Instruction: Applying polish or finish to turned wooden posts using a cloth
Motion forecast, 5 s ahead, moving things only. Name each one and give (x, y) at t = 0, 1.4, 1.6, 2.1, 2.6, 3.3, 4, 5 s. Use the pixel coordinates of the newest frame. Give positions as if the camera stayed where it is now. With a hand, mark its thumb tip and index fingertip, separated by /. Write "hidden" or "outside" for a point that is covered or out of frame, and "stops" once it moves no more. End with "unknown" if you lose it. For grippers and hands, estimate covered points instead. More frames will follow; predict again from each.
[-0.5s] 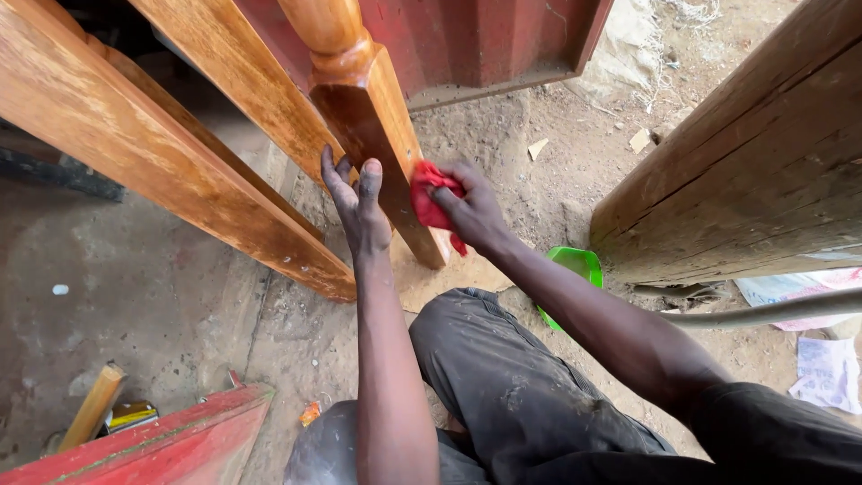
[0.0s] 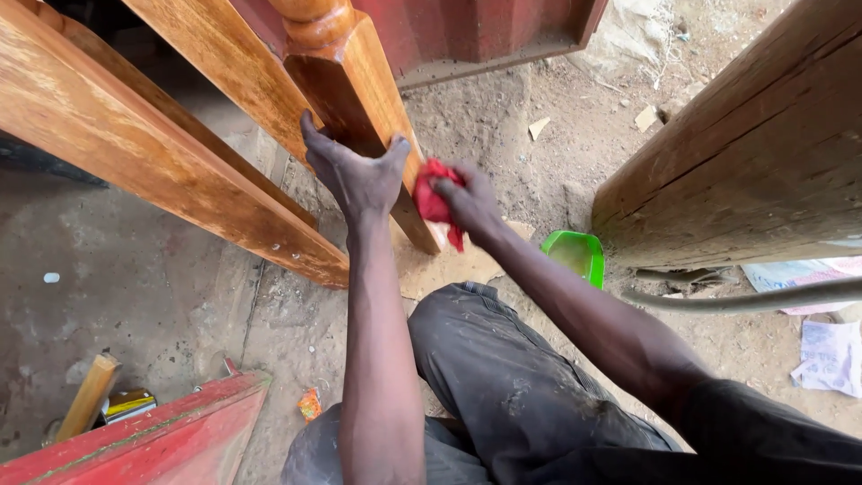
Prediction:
red cloth: (434, 194) (435, 192) (441, 212) (427, 209) (444, 203) (456, 230) (449, 252) (453, 253)
turned wooden post: (350, 94) (354, 97) (352, 103) (366, 119) (365, 118) (366, 114) (361, 111) (365, 129)
right hand: (428, 182)/(425, 170) (442, 185)/(436, 185) (445, 204)/(440, 201) (429, 200)/(422, 184) (448, 194)/(440, 195) (456, 222)/(449, 229) (454, 248)/(445, 246) (454, 245)/(455, 243)

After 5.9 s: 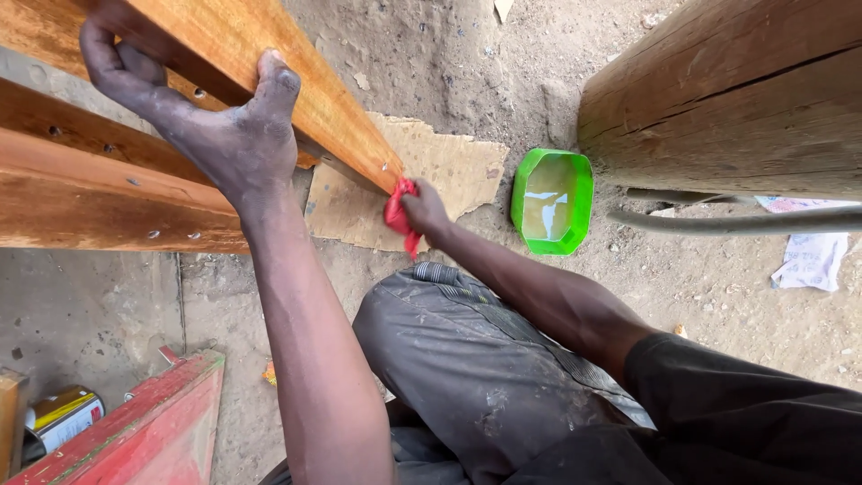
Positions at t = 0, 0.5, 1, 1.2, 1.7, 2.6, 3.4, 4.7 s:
red cloth: (400, 210) (404, 211) (403, 200) (398, 220) (412, 208) (406, 217) (430, 217) hidden
turned wooden post: (236, 43) (237, 47) (233, 44) (232, 36) outside outside outside hidden
left hand: (265, 67)/(104, 21) (268, 57)/(102, 26) (259, 69)/(119, 10) (259, 71)/(118, 4) (291, 62)/outside (270, 84)/outside (297, 74)/(164, 22) unknown
right hand: (406, 197)/(401, 193) (406, 197)/(403, 189) (411, 189)/(408, 187) (399, 208)/(399, 206) (413, 191)/(414, 190) (407, 205)/(398, 197) (431, 205)/(408, 192) unknown

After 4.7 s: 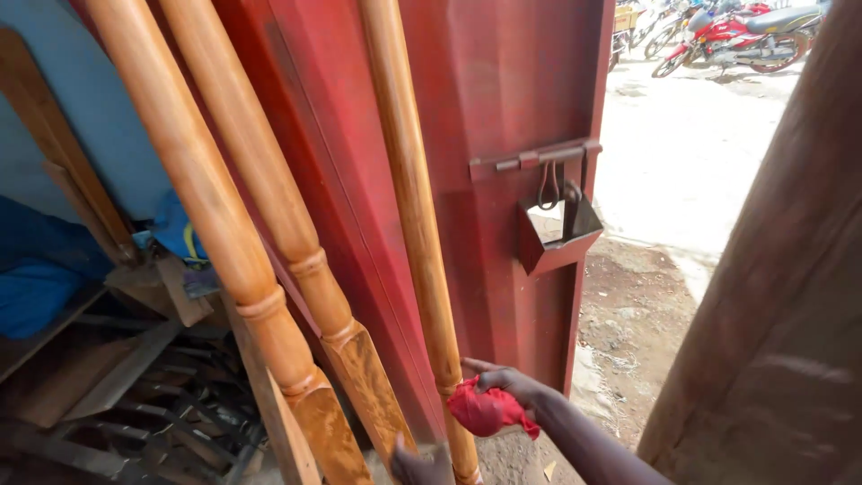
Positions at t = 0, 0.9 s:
red cloth: (485, 408) (441, 410)
turned wooden post: (426, 269) (396, 157)
left hand: (427, 468)/(397, 446) outside
right hand: (480, 392)/(460, 362) (442, 382)/(449, 367)

